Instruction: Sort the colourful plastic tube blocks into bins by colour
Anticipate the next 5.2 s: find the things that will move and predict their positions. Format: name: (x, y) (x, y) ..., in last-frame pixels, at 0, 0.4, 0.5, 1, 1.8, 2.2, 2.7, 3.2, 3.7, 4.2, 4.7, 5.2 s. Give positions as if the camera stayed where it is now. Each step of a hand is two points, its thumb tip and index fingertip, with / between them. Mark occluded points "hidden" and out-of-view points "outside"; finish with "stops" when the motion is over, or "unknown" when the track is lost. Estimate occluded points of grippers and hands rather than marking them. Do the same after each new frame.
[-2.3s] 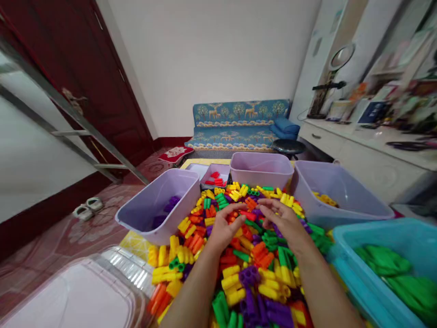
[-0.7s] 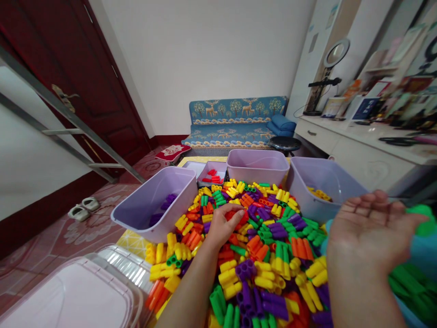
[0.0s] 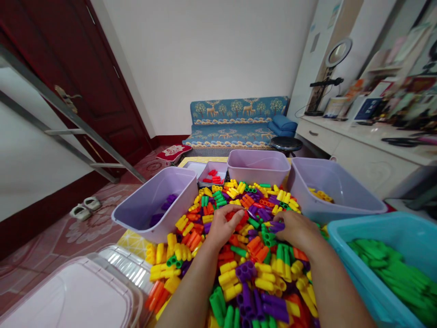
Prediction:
purple tube block: (277, 227) (247, 207) (246, 210) (204, 190) hidden hidden hidden hidden hidden hidden hidden hidden
yellow tube block: hidden hidden hidden hidden hidden hidden hidden (246, 210) (263, 200) (342, 200) hidden hidden
orange tube block: hidden hidden hidden hidden hidden hidden (240, 216) (226, 207) (228, 208) (228, 210) (228, 212) hidden
left hand: (242, 211)/(246, 211) (245, 213)/(243, 199) (244, 213)/(243, 201) (204, 193)/(201, 191) (185, 187)/(193, 182) (231, 244)/(229, 219) (245, 231)/(242, 203) (248, 214)/(241, 200) (248, 215)/(241, 208) (243, 214)/(239, 206) stops
right hand: (278, 229)/(273, 221) (250, 211)/(249, 203) (248, 212)/(248, 204) (250, 206)/(248, 200) (251, 208)/(249, 202) (262, 249)/(257, 223) (246, 226)/(246, 204) (246, 214)/(242, 208) (261, 205)/(261, 200) (321, 193)/(322, 194) (251, 211)/(249, 197) (241, 217)/(246, 219)

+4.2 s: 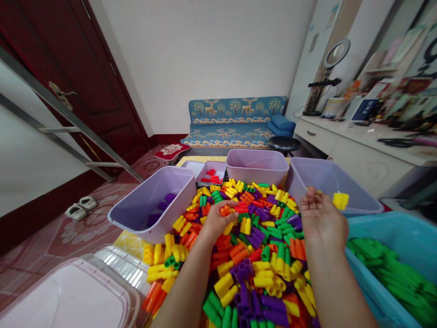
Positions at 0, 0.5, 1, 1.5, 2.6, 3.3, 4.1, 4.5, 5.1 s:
yellow tube block: hidden hidden hidden hidden (238, 224) (241, 217) (250, 222) (277, 190) hidden
left hand: (242, 214)/(238, 206) (240, 215)/(241, 207) (240, 212)/(241, 206) (243, 215)/(243, 202) (244, 241)/(241, 214) (239, 210)/(239, 214) (238, 226)/(241, 209) (239, 229)/(240, 210) (238, 227)/(238, 208)
right hand: (320, 193)/(321, 194) (249, 211)/(248, 197) (240, 217)/(245, 219) (244, 210)/(246, 208) (246, 230)/(240, 215) (244, 220)/(241, 220) (254, 222)/(256, 225) (282, 194)/(282, 193) (261, 211)/(261, 208)

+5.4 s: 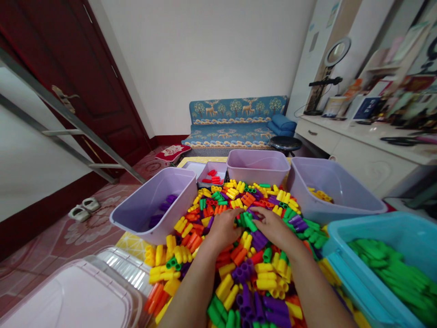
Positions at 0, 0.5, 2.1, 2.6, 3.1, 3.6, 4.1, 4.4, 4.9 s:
green tube block: (249, 220) (243, 211) (329, 185) (395, 262) hidden hidden hidden hidden hidden
red tube block: hidden hidden (244, 221) (242, 220) (224, 171) hidden hidden hidden hidden
green tube block: hidden hidden hidden hidden hidden hidden (251, 216) (251, 214) (312, 191)
green tube block: hidden hidden hidden hidden hidden (244, 219) (240, 213) (242, 209) (238, 211)
left hand: (239, 229)/(245, 210) (243, 216)/(245, 209) (244, 218)/(247, 217) (241, 222)/(248, 214) (235, 204)/(231, 185) (245, 229)/(243, 209) (244, 223)/(248, 201) (243, 215)/(247, 212) (241, 210)/(236, 223)
right hand: (253, 220)/(248, 210) (245, 217)/(241, 205) (322, 193)/(322, 193) (382, 214)/(367, 205) (317, 193)/(315, 191) (258, 216)/(257, 211) (247, 220)/(242, 206) (249, 219)/(245, 210) (313, 193)/(308, 191)

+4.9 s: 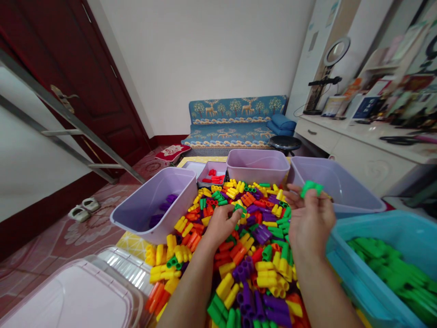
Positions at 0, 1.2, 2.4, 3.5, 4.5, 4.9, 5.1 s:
purple tube block: hidden (248, 219) (257, 207) (209, 186) hidden hidden hidden
orange tube block: hidden hidden hidden hidden (222, 211) (239, 203) (240, 203)
left hand: (241, 210)/(236, 222) (242, 236)/(242, 202) (242, 211)/(244, 204) (209, 192)/(206, 188) (218, 217)/(227, 203) (239, 207)/(238, 213) (240, 208)/(240, 214)

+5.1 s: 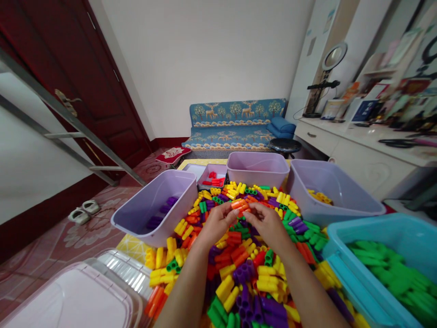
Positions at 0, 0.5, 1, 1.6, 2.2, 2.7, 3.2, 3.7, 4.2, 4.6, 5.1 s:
yellow tube block: hidden hidden hidden (236, 211) (263, 201) hidden hidden hidden hidden hidden hidden
green tube block: hidden hidden hidden hidden hidden hidden (241, 211) (238, 208) (245, 207) (310, 188) hidden
left hand: (240, 211)/(240, 217) (235, 218)/(235, 213) (241, 250)/(244, 224) (239, 215)/(237, 203) (236, 212)/(236, 204) (224, 212)/(214, 197) (239, 225)/(236, 203) (243, 215)/(242, 203) (240, 216)/(244, 203) (232, 212)/(236, 202) (234, 213)/(236, 205)
right hand: (245, 213)/(241, 210) (260, 215)/(262, 203) (249, 241)/(244, 228) (239, 232)/(240, 218) (264, 207)/(266, 203) (267, 203)/(267, 197) (247, 229)/(243, 204) (243, 213)/(242, 201) (250, 208)/(246, 202) (309, 195)/(305, 193) unknown

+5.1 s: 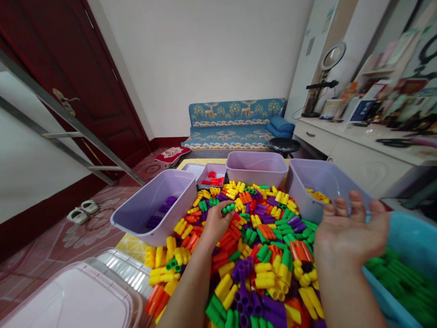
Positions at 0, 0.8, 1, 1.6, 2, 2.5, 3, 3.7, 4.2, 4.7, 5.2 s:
red tube block: hidden hidden hidden (252, 222) (246, 215) hidden hidden hidden hidden hidden hidden
left hand: (233, 212)/(236, 204) (236, 209)/(234, 200) (233, 211)/(233, 205) (230, 247)/(233, 222) (237, 219)/(235, 204) (222, 224)/(222, 218) (219, 256)/(225, 237) (235, 213)/(241, 208) (235, 217)/(240, 214) (236, 218)/(241, 213) (241, 217)/(241, 205)

